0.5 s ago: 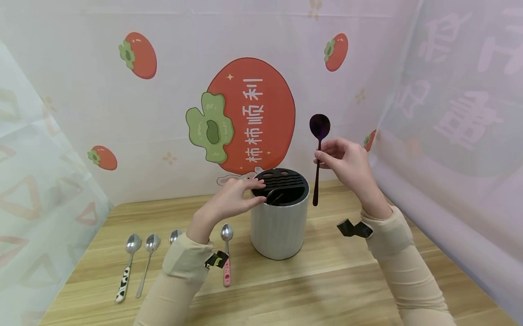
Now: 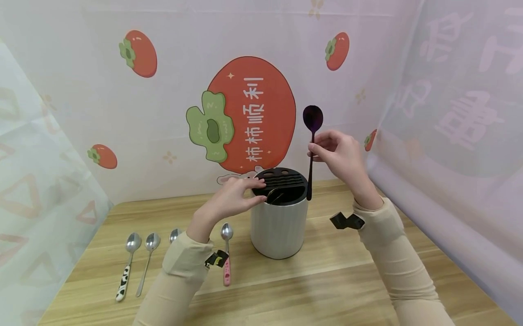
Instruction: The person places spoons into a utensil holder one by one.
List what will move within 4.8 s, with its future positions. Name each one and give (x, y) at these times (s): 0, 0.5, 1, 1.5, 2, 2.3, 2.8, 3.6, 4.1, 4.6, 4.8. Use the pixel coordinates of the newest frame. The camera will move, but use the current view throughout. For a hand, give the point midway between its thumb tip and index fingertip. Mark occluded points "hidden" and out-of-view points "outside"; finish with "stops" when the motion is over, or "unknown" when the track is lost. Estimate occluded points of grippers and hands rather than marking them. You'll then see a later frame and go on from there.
dark purple spoon: (311, 152) (308, 146) (300, 158) (299, 169) (299, 178) (300, 180) hidden hidden hidden hidden hidden
right hand: (312, 145) (307, 142) (300, 152) (299, 163) (299, 170) (300, 173) (305, 181) (310, 179) (304, 185) (299, 192) (297, 193)

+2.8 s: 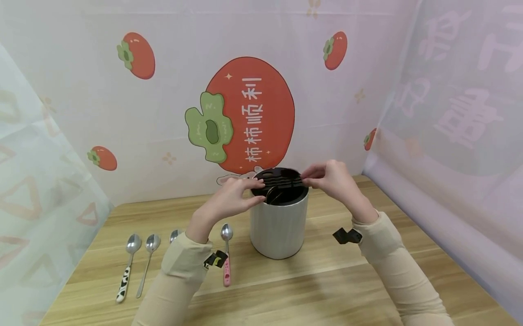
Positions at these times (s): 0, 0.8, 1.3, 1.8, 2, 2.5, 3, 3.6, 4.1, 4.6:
left hand: (265, 194) (264, 193) (264, 193) (265, 194) (264, 193) (265, 193) (261, 192) (238, 197) (227, 212) (226, 229)
right hand: (303, 180) (309, 178) (302, 185) (298, 192) stops

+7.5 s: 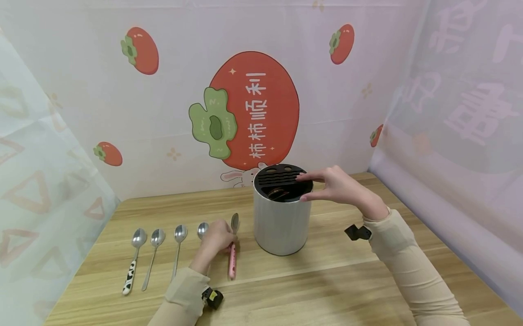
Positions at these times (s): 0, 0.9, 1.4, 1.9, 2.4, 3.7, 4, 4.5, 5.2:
pink-handled spoon: (234, 246) (232, 226) (233, 217) (234, 205) (236, 194) (244, 164) (247, 162) (252, 158) (258, 163)
left hand: (234, 244) (233, 222) (233, 212) (235, 200) (237, 189) (244, 162) (246, 159) (252, 157) (257, 161)

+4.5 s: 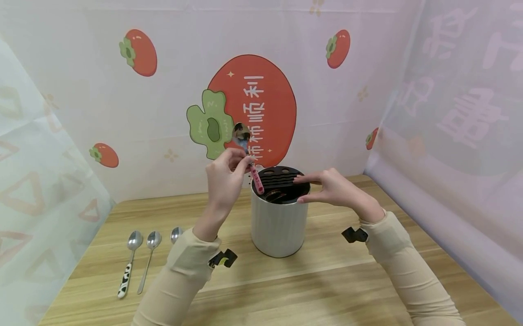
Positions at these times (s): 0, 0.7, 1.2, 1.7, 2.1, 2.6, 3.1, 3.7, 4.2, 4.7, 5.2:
pink-handled spoon: (250, 159) (256, 164) (257, 169) (261, 176) (264, 181) hidden hidden hidden hidden hidden hidden
left hand: (250, 159) (255, 162) (256, 165) (261, 171) (264, 176) (255, 177) (237, 187) (220, 208) (210, 219) (203, 231) (198, 243)

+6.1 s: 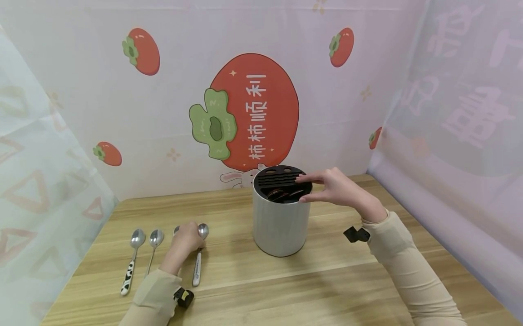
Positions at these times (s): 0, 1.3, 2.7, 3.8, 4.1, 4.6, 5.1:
white-handled spoon: (199, 254) (201, 254) (202, 251) (206, 243) (207, 240) (211, 234) (215, 226)
left hand: (201, 247) (202, 247) (204, 246) (208, 234) (210, 230) (213, 225) (216, 217)

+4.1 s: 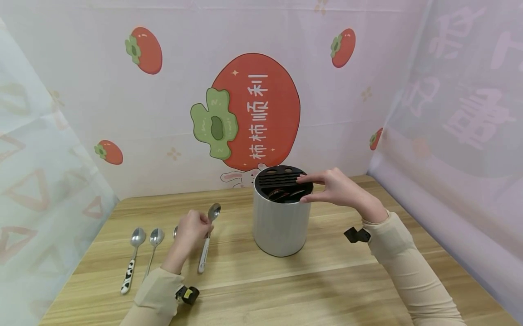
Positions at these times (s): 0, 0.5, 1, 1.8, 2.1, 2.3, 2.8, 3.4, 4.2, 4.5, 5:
white-handled spoon: (208, 238) (212, 233) (216, 225) (227, 211) (231, 205) (233, 200) (238, 192) (242, 181) (247, 167) (247, 163) (252, 155)
left hand: (210, 229) (214, 224) (217, 216) (227, 203) (231, 198) (233, 194) (238, 184) (241, 174) (244, 161) (245, 155) (249, 148)

